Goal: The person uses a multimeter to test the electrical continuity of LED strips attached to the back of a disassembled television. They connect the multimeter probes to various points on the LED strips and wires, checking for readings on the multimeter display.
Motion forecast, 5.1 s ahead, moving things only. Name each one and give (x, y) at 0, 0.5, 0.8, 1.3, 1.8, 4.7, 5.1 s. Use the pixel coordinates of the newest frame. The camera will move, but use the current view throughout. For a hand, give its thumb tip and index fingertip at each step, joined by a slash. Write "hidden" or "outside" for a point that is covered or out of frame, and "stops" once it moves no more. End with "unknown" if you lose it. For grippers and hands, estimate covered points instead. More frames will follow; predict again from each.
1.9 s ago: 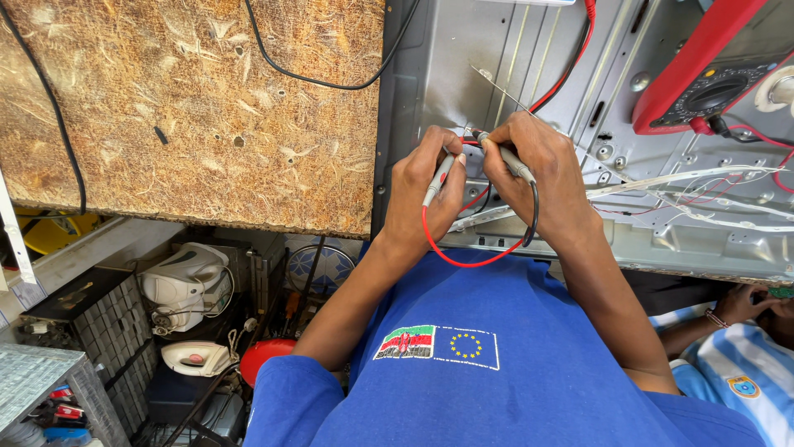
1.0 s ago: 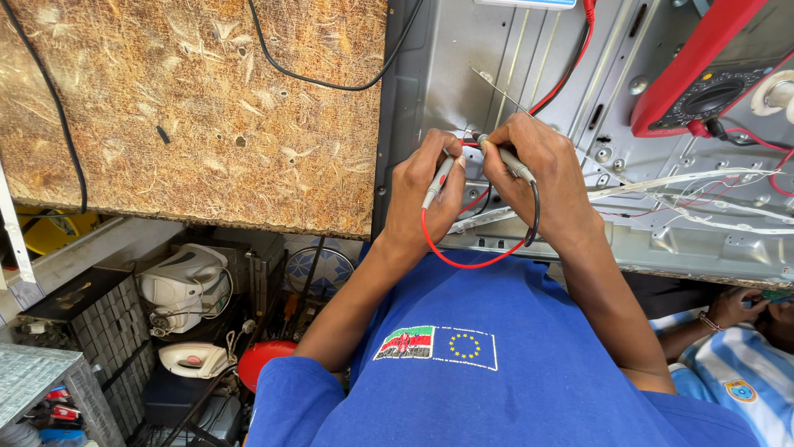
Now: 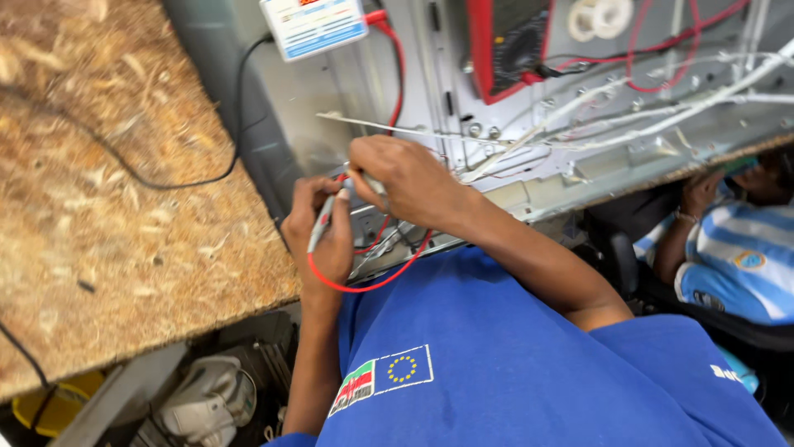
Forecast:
grey test probe with red lead: (323, 220) (328, 216) (327, 218) (324, 221) (323, 222) (305, 244) (306, 248)
grey test probe with black lead: (371, 185) (368, 187) (370, 179) (377, 168) (393, 162) hidden (376, 161)
left hand: (340, 193)/(336, 187) (347, 191)/(342, 188) (343, 193)/(339, 189) (340, 195)/(336, 189) (336, 195)/(336, 192) (322, 212)/(316, 210) (319, 210)/(315, 208)
right hand: (352, 175)/(361, 176) (356, 173)/(361, 171) (357, 173)/(359, 166) (352, 170)/(364, 167) (363, 157)/(372, 164) unknown

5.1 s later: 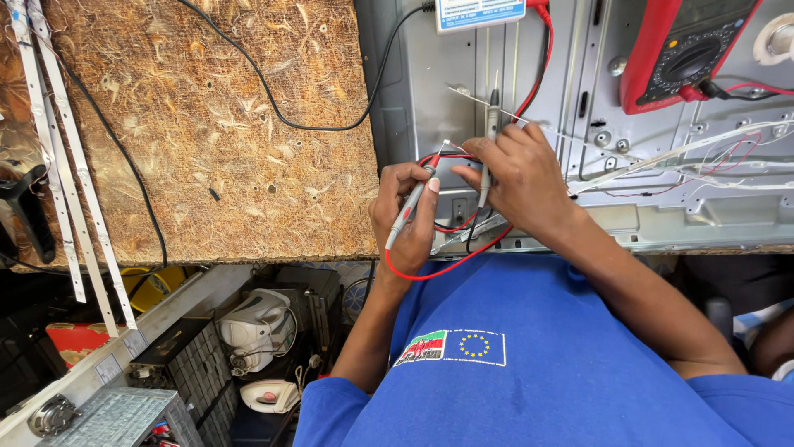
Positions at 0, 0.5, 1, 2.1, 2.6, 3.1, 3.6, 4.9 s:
grey test probe with red lead: (407, 211) (385, 211) (417, 208) (428, 205) (425, 207) (425, 211) (427, 208) (438, 207)
grey test probe with black lead: (490, 147) (526, 146) (504, 157) (497, 168) (491, 174) stops
left hand: (429, 179)/(426, 176) (423, 188)/(416, 180) (448, 184)/(442, 177) (448, 180)/(447, 177) (445, 181)/(446, 176) (445, 186)/(444, 181) (446, 180)/(447, 176) (450, 180)/(453, 176)
right hand: (457, 166)/(465, 150) (493, 144)/(492, 141) (486, 154)/(487, 163) (479, 167)/(477, 161) (470, 174)/(473, 172) stops

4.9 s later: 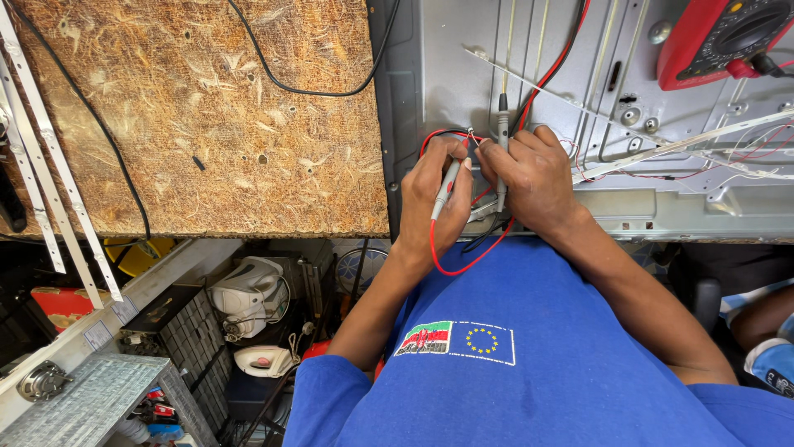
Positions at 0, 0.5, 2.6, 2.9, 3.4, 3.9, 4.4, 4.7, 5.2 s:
grey test probe with black lead: (502, 151) (503, 150) (562, 16) (512, 110) (500, 116) (496, 123) (487, 128) stops
right hand: (482, 147)/(488, 154) (481, 148)/(487, 151) (514, 11)/outside (482, 114)/(472, 89) (471, 125)/(476, 126) (469, 132)/(476, 131) (462, 133)/(475, 135) (462, 131)/(474, 133) (474, 133)/(486, 129)

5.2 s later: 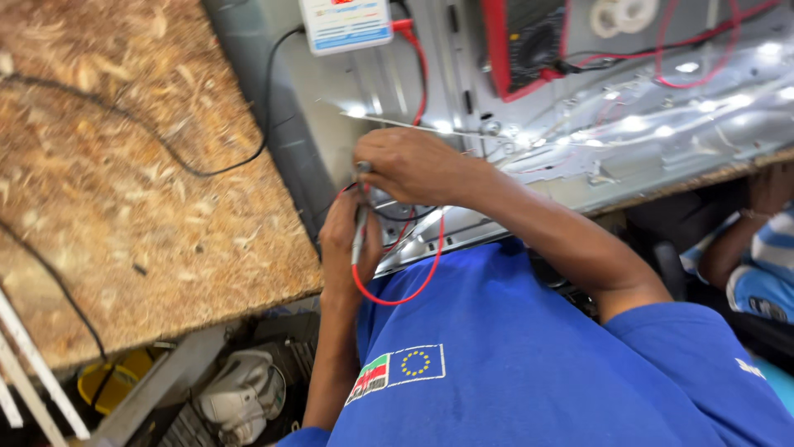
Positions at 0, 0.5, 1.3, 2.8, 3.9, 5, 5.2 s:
grey test probe with red lead: (360, 232) (361, 235) (359, 227) (359, 229) (358, 226) (349, 242) (375, 245)
grey test probe with black lead: (363, 168) (357, 167) (358, 159) (365, 159) outside (453, 164) (533, 182)
left hand: (368, 208)/(370, 205) (377, 199)/(377, 199) (370, 202)/(370, 202) (368, 201)/(371, 202) (365, 207)/(370, 205) (359, 213)/(351, 205) (399, 225)/(386, 209)
right hand: (358, 177)/(370, 171) (355, 177)/(363, 170) (358, 174)/(356, 163) (358, 168)/(367, 172) (340, 45)/outside (447, 160)/(419, 150) (513, 186)/(505, 154)

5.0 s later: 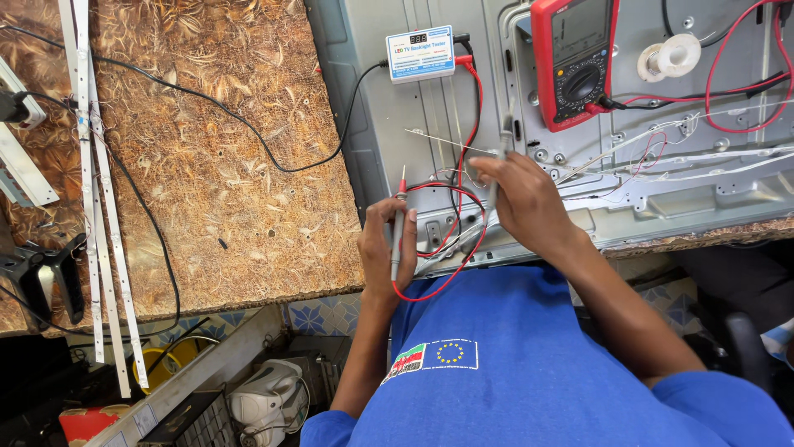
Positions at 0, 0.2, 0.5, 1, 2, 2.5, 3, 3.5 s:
grey test probe with red lead: (398, 236) (420, 236) (446, 246) (292, 250) hidden hidden hidden (173, 226)
grey test probe with black lead: (496, 180) (566, 197) (533, 191) (347, 197) hidden hidden hidden (157, 204)
white and blue LED backlight tester: (421, 53) (421, 53) (421, 53) (421, 53) (421, 53) (359, 52) (281, 50) (270, 169)
thin white LED strip with wires: (546, 165) (546, 165) (546, 165) (541, 166) (558, 156) (573, 158) stops
left hand: (410, 212)/(404, 204) (443, 221)/(433, 207) (472, 239)/(460, 216) (312, 233)/(290, 217) unknown
right hand: (492, 177)/(467, 164) (548, 200)/(542, 169) (507, 200)/(521, 156) (510, 159)/(496, 148) (525, 150)/(522, 142) (458, 107)/(464, 67) (291, 89)/(292, 27) (300, 212)/(286, 174)

